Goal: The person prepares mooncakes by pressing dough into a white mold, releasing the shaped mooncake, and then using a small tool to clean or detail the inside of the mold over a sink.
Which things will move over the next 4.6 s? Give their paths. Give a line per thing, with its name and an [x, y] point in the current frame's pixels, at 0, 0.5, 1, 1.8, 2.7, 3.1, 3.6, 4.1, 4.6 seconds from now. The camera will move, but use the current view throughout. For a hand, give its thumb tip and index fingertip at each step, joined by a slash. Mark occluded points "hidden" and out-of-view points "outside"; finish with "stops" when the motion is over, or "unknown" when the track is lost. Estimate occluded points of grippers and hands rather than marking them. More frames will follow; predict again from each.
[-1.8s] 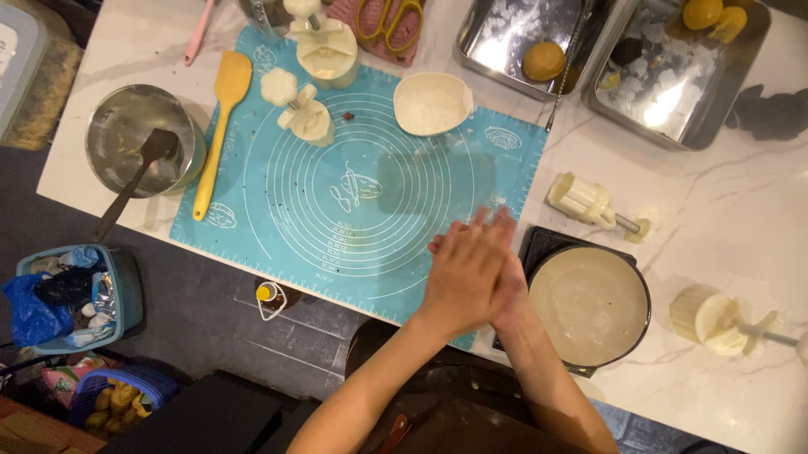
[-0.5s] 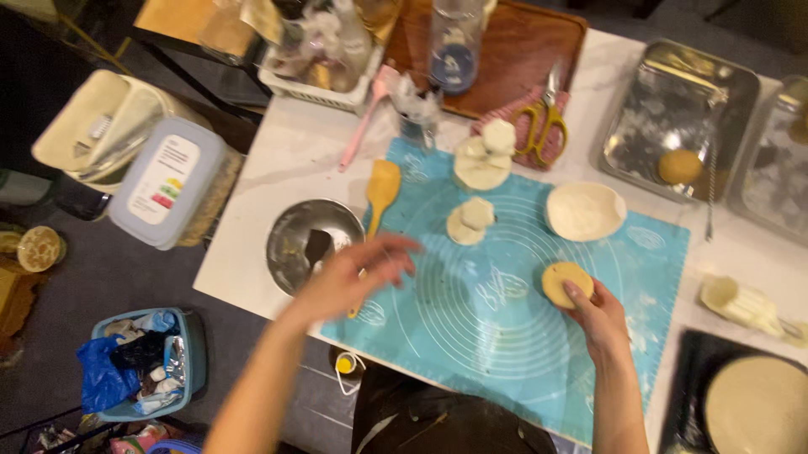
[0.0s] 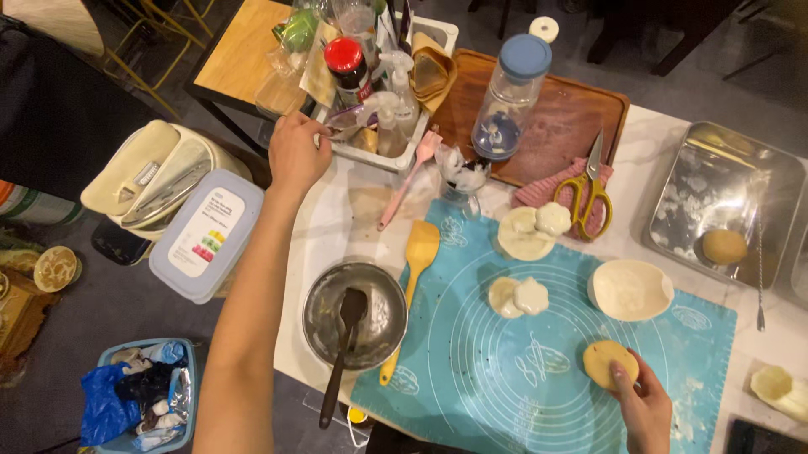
small dark red dried rosebud: hidden hidden hidden hidden [612, 410] [661, 428] [661, 393] [668, 390] [673, 390]
left hand: [323, 138]/[326, 134] [328, 126]/[326, 125] [330, 126]/[332, 119] [316, 132]/[318, 133] [613, 410]/[614, 404] [669, 434]/[668, 427] [632, 370]/[631, 365] [624, 375]/[628, 370] [619, 387]/[639, 380]
right hand: [617, 366]/[627, 353] [618, 369]/[626, 357] [618, 366]/[624, 356] [626, 376]/[647, 367] [611, 416]/[609, 399] [659, 427]/[651, 415] [675, 400]/[666, 389] [678, 400]/[673, 389] [683, 400]/[679, 389]

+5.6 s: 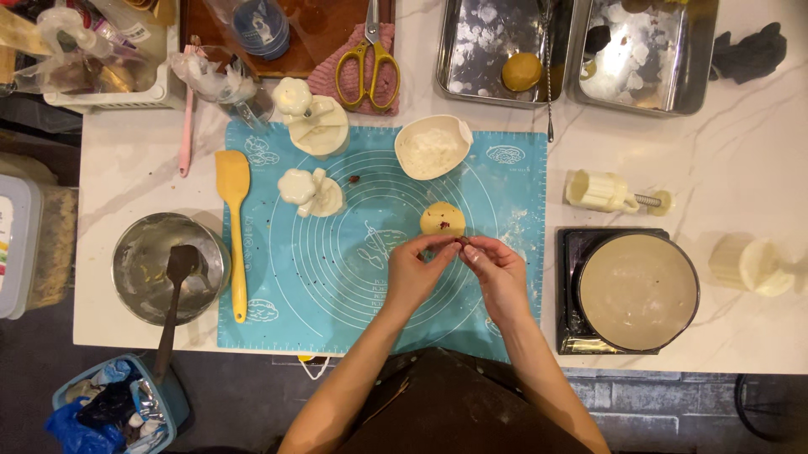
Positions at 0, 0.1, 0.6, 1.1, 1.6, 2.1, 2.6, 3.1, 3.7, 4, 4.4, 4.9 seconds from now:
large white mooncake press mold: [751, 265] [751, 265] [751, 265] [751, 265] [751, 265] [751, 265] [751, 265] [751, 265] [765, 270] outside [692, 336] [614, 305]
small dark red dried rosebud: [462, 241] [463, 239] [462, 231] [471, 228] [469, 235] [390, 268] hidden hidden hidden hidden hidden hidden
left hand: [455, 249]/[453, 238] [457, 246]/[454, 237] [449, 232]/[447, 228] [438, 229]/[442, 219] [439, 228]/[443, 221] [381, 269]/[381, 258] [1, 83]/outside [66, 113]/[55, 98] [466, 310]/[468, 284] [477, 263]/[475, 247] [446, 185]/[445, 168] [438, 152]/[438, 141]
right hand: [471, 251]/[471, 240] [470, 250]/[472, 239] [472, 237]/[466, 227] [479, 235]/[478, 223] [480, 244]/[478, 234] [426, 276]/[412, 264] [401, 289]/[395, 276] [608, 341]/[610, 334] outside outside [725, 278]/[691, 255] [666, 252]/[631, 228]

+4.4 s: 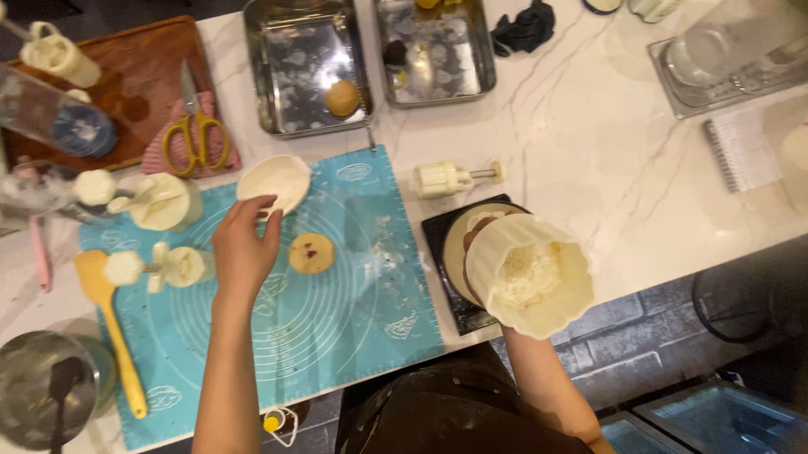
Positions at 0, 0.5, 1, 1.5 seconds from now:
large white mooncake press mold: [530, 274] [453, 269] [439, 251] [495, 272]
left hand: [277, 213]/[271, 199] [278, 186]/[275, 176] [371, 253]/[371, 231] [311, 292]/[311, 292]
right hand: [534, 215]/[502, 204] [475, 209]/[441, 198] [475, 211]/[439, 204] [517, 254]/[491, 239]

